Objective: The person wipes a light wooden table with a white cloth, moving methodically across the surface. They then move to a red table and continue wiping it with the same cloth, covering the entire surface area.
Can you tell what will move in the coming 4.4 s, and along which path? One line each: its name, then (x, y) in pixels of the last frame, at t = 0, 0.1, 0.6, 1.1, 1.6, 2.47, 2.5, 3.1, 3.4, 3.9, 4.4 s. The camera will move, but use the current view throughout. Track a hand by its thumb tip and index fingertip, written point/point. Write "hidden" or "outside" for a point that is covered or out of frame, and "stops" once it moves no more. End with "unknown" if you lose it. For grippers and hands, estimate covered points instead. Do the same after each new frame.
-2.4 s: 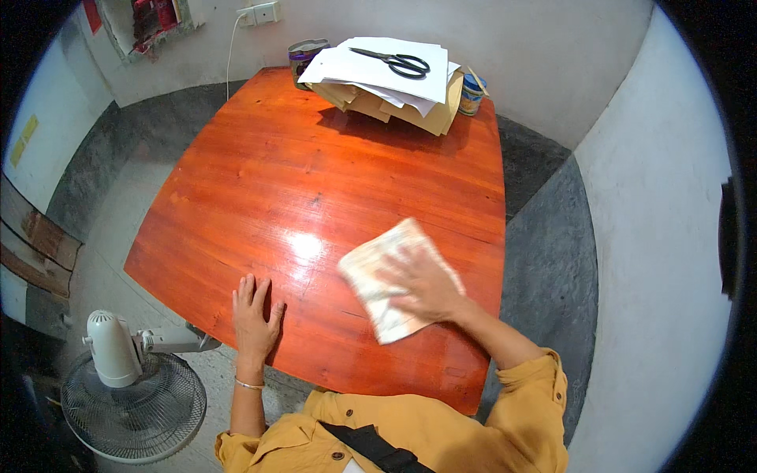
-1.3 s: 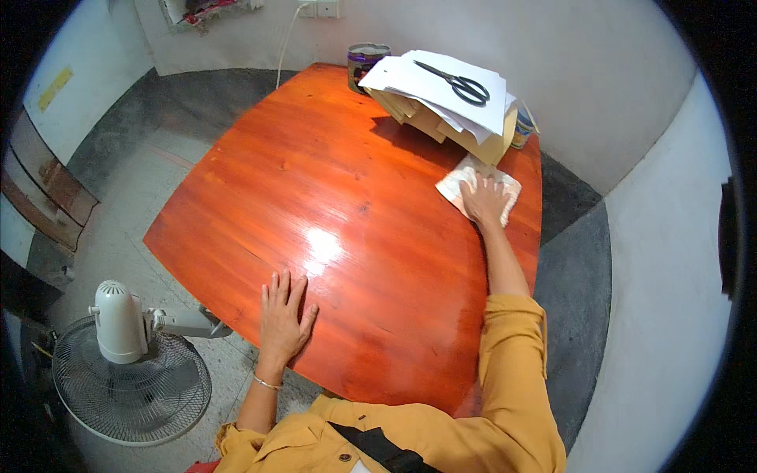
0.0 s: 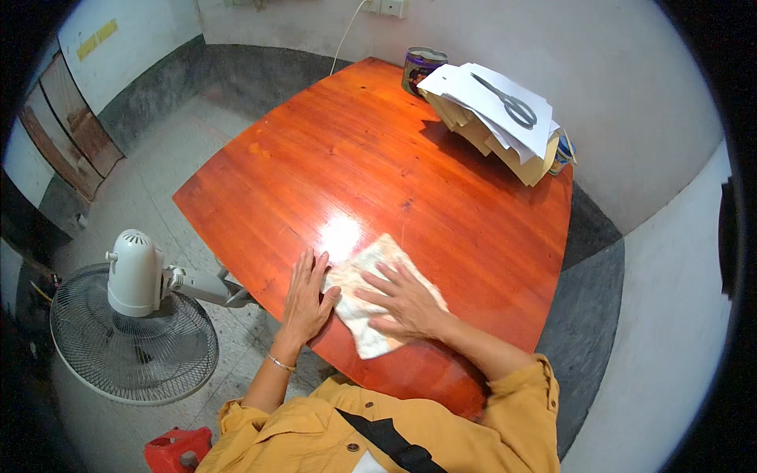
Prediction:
white and peach cloth: (381, 296) (420, 281) (420, 167) (351, 266) (304, 231) (341, 305) (353, 313) (404, 262) (377, 252) (447, 295) (398, 172)
left hand: (340, 288)/(325, 255) (345, 289)/(328, 255) (349, 287)/(333, 253) (374, 278)/(361, 238) (323, 228)/(309, 210) (353, 314)/(344, 287) (369, 328)/(364, 299) (422, 283)/(423, 253) (388, 270)/(390, 249) (447, 319)/(462, 291) (419, 181)/(410, 158)
right hand: (371, 323)/(357, 291) (410, 302)/(401, 274) (402, 164)/(417, 148) (401, 248)/(394, 225) (547, 277)/(557, 270) (539, 277)/(553, 271) (539, 277)/(553, 271) (543, 310)/(549, 306) (531, 345)/(540, 336) stops

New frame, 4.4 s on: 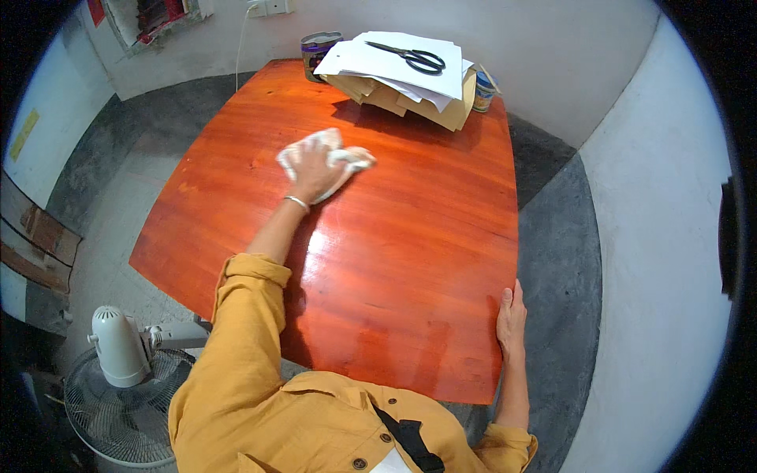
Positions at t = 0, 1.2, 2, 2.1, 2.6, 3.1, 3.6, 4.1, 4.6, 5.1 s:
white and peach cloth: (323, 163) (483, 234) (477, 380) (465, 390) (336, 346) (213, 253) (402, 324) (361, 194) (329, 157) (420, 274)
left hand: (345, 165)/(331, 146) (492, 254)/(497, 230) (464, 411)/(487, 392) (441, 420)/(467, 409) (315, 387)/(325, 367) (223, 262)/(219, 234) (403, 354)/(410, 331) (380, 202)/(373, 181) (351, 160)/(334, 136) (418, 301)/(444, 280)
right hand: (506, 289)/(519, 280) (520, 300)/(515, 288) (569, 341)/(558, 326) (567, 342)/(555, 325) (558, 295)/(542, 277) (494, 261)/(504, 244) (501, 250)/(517, 237) (505, 250)/(518, 240) (500, 256)/(511, 247) (503, 260)/(511, 251)

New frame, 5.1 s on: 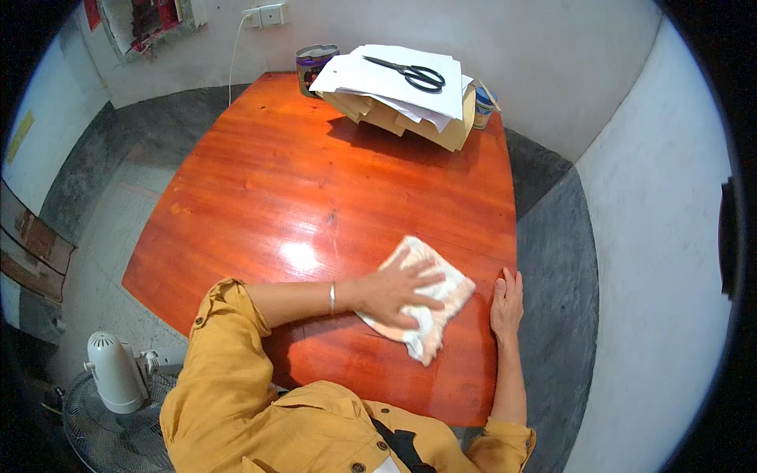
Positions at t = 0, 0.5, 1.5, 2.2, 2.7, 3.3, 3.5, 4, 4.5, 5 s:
white and peach cloth: (416, 298) (400, 174) (354, 209) (489, 211) (484, 292) (498, 181) (497, 238) (438, 392) (423, 382) (240, 327)
left hand: (415, 326)/(441, 304) (423, 182)/(413, 160) (305, 206)/(293, 185) (304, 203)/(290, 184) (306, 203)/(293, 184) (302, 201)/(289, 182) (301, 200)/(288, 180) (301, 193)/(292, 176) (213, 217)/(202, 204) (215, 230)/(203, 212)
right hand: (499, 280)/(507, 270) (495, 278)/(505, 269) (331, 217)/(324, 197) (477, 210)/(484, 194) (466, 301)/(478, 271) (496, 180)/(503, 171) (496, 240)/(504, 225) (415, 409)/(416, 387) (412, 425)/(398, 399) (232, 363)/(211, 350)

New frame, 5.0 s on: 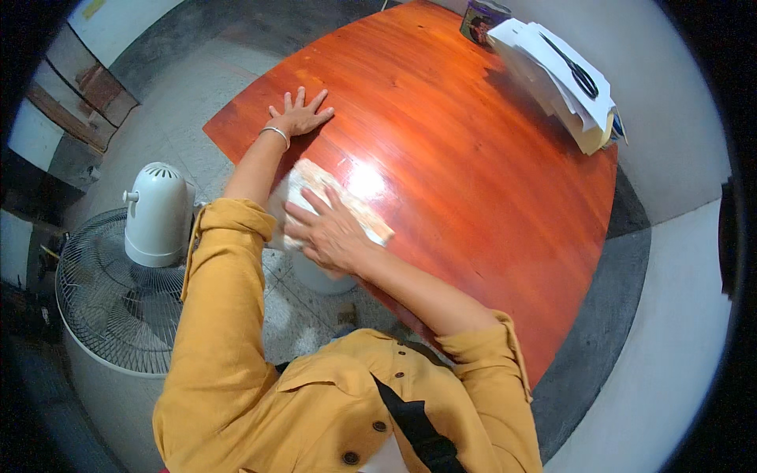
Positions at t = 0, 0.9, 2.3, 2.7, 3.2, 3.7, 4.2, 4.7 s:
white and peach cloth: (331, 214) (448, 163) (560, 159) (456, 94) (469, 212) (371, 225) (420, 113) (441, 156)
right hand: (304, 249)/(287, 226) (424, 167)/(435, 141) (550, 144)/(560, 148) (439, 87)/(446, 78) (459, 234)/(450, 203) (365, 255)/(340, 230) (400, 115)/(405, 96) (429, 164)/(423, 139)

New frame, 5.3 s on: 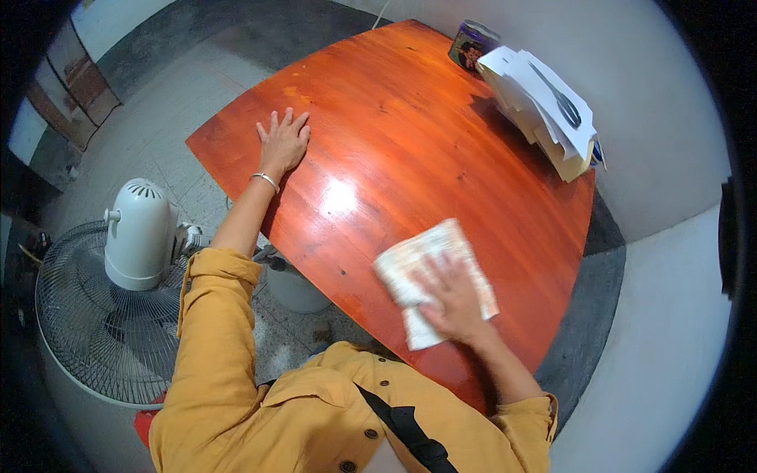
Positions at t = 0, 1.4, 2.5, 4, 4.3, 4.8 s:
white and peach cloth: (435, 283) (468, 332) (509, 374) (558, 265) (532, 325) (450, 347)
right hand: (420, 304)/(415, 269) (448, 350)/(452, 320) (493, 375)/(513, 354) (545, 258)/(555, 243) (513, 326)/(529, 303) (416, 363)/(434, 336)

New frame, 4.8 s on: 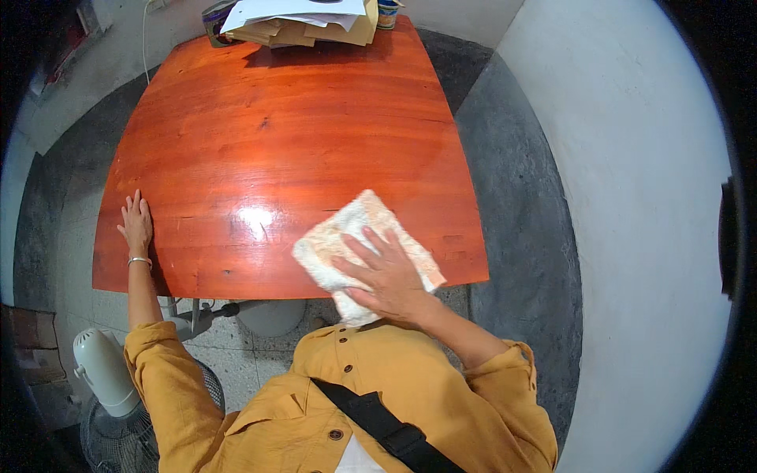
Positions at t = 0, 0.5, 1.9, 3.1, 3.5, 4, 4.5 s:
white and peach cloth: (367, 255) (422, 199) (329, 149) (412, 100) (306, 90) (349, 81) (244, 99)
right hand: (355, 292)/(342, 258) (397, 219)/(394, 185) (318, 174)/(306, 146) (395, 102)/(398, 84) (286, 102)/(288, 83) (330, 82)/(338, 68) (226, 110)/(227, 93)

